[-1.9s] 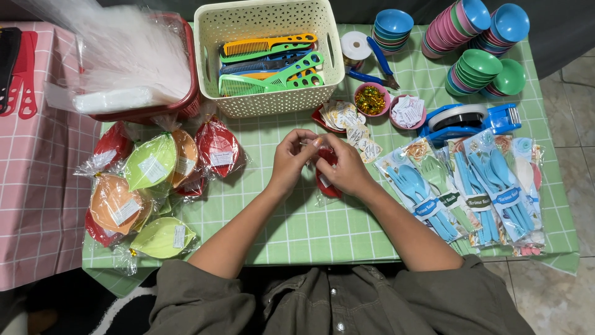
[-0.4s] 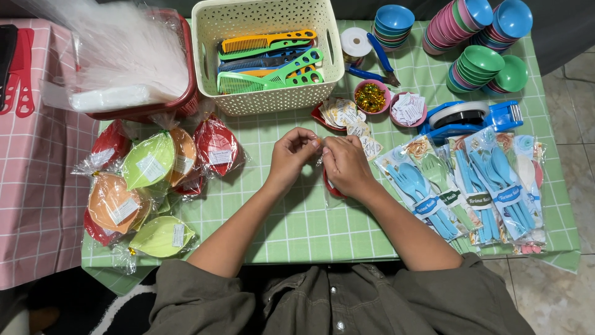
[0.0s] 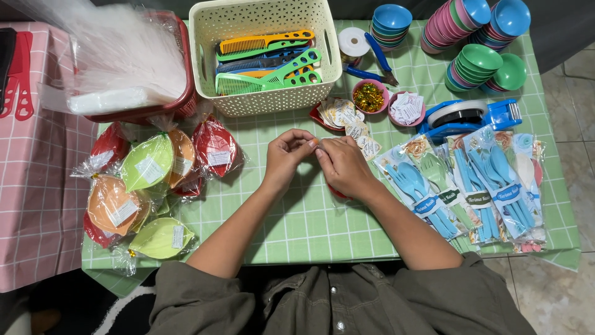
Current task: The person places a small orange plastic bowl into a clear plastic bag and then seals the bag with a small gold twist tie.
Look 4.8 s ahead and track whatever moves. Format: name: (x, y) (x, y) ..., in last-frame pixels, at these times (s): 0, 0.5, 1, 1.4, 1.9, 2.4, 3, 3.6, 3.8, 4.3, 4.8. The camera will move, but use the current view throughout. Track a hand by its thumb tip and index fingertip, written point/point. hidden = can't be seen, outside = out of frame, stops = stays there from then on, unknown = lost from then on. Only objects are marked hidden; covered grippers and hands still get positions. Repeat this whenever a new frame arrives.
red leaf-shaped bowl in clear plastic bag: (335, 185) (325, 173) (336, 185) (327, 172) (324, 172) (322, 169) (323, 170) (325, 172) (320, 169) (313, 166) (307, 168)
small gold twist tie: hidden hidden hidden hidden hidden (369, 107) (321, 143) (323, 144) (321, 141) stops
left hand: (316, 141)/(313, 137) (326, 149)/(334, 144) (335, 168)/(341, 163) (328, 149)/(334, 146) (324, 145)/(333, 143) (320, 139)/(329, 137) (315, 139)/(322, 138) (322, 142)/(322, 142) (320, 140)/(318, 140) (316, 137)/(312, 131) (315, 137)/(306, 133)
right hand: (317, 151)/(322, 160) (327, 141)/(310, 140) (353, 140)/(334, 126) (357, 122)/(351, 111) (358, 119)/(353, 109) (375, 106)/(372, 104) (330, 143)/(330, 141) (328, 140)/(327, 144) (329, 141)/(326, 142) (321, 144)/(323, 144) (322, 144)/(326, 136)

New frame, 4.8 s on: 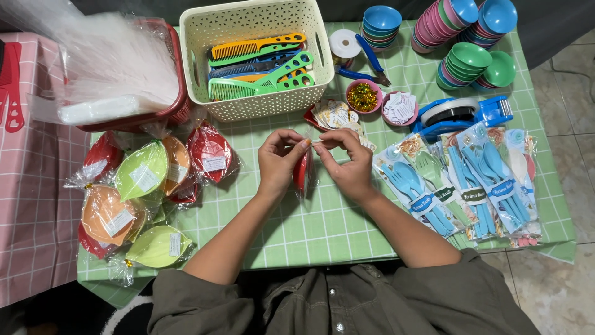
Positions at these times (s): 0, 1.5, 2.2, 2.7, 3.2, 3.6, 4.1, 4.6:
red leaf-shaped bowl in clear plastic bag: (302, 170) (311, 157) (302, 177) (301, 179) (317, 169) (311, 164) (309, 178) (308, 175)
small gold twist tie: (313, 141) (318, 142) (312, 156) (316, 146) (319, 136) (318, 140) (315, 148) (315, 143)
left hand: (309, 139)/(300, 135) (313, 145)/(310, 141) (315, 153)/(313, 155) (309, 159)/(307, 140) (306, 153)/(316, 135) (307, 150)/(308, 124) (319, 154)/(313, 147) (314, 147)/(306, 146)
right hand: (316, 146)/(320, 138) (316, 147)/(323, 141) (313, 160)/(313, 165) (308, 161)/(307, 168) (319, 142)/(326, 138) (323, 137)/(324, 133) (320, 139)/(319, 144) (322, 139)/(320, 142)

